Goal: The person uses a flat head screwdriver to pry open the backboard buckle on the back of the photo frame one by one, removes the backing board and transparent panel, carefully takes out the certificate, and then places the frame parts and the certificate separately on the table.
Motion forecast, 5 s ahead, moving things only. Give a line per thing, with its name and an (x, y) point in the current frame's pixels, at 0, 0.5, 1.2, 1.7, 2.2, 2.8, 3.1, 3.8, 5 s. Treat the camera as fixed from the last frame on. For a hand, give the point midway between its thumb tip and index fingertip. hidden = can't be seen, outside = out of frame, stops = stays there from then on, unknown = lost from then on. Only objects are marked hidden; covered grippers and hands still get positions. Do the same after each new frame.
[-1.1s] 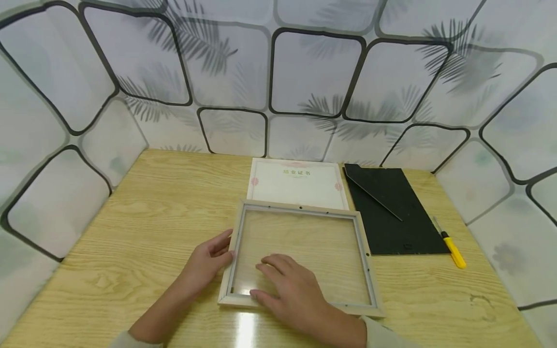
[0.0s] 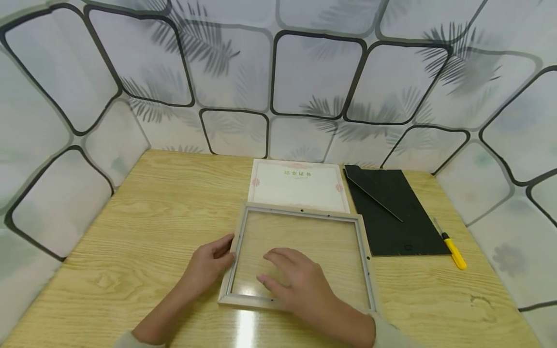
transparent panel: (299, 255) (299, 249) (325, 231) (382, 214) (415, 212) (419, 219) (420, 217) (422, 227) (365, 206)
right hand: (261, 267) (272, 253) (333, 210) (412, 186) (503, 187) (490, 199) (483, 197) (479, 207) (432, 196)

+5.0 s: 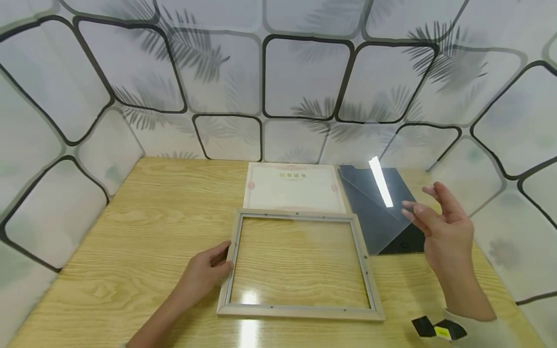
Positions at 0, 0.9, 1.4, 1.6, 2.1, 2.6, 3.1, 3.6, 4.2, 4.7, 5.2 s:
transparent panel: (359, 205) (300, 207) (295, 211) (294, 213) (294, 219) (295, 227) (294, 236) (295, 236) (297, 223) (297, 206) (270, 194)
right hand: (423, 193) (353, 187) (346, 197) (348, 200) (358, 209) (359, 214) (354, 223) (352, 230) (356, 222) (352, 203) (321, 191)

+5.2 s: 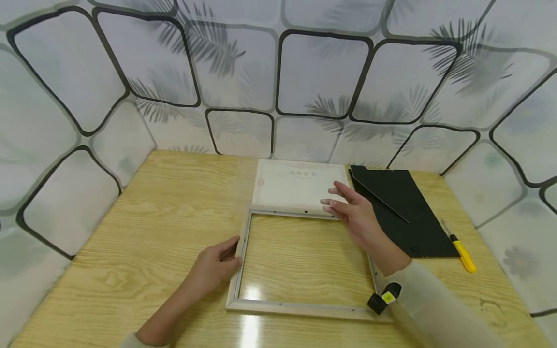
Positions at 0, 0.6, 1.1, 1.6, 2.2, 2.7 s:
transparent panel: (280, 191) (242, 188) (216, 188) (200, 189) (194, 191) (195, 191)
right hand: (332, 191) (288, 183) (262, 184) (244, 183) (238, 183) (242, 183)

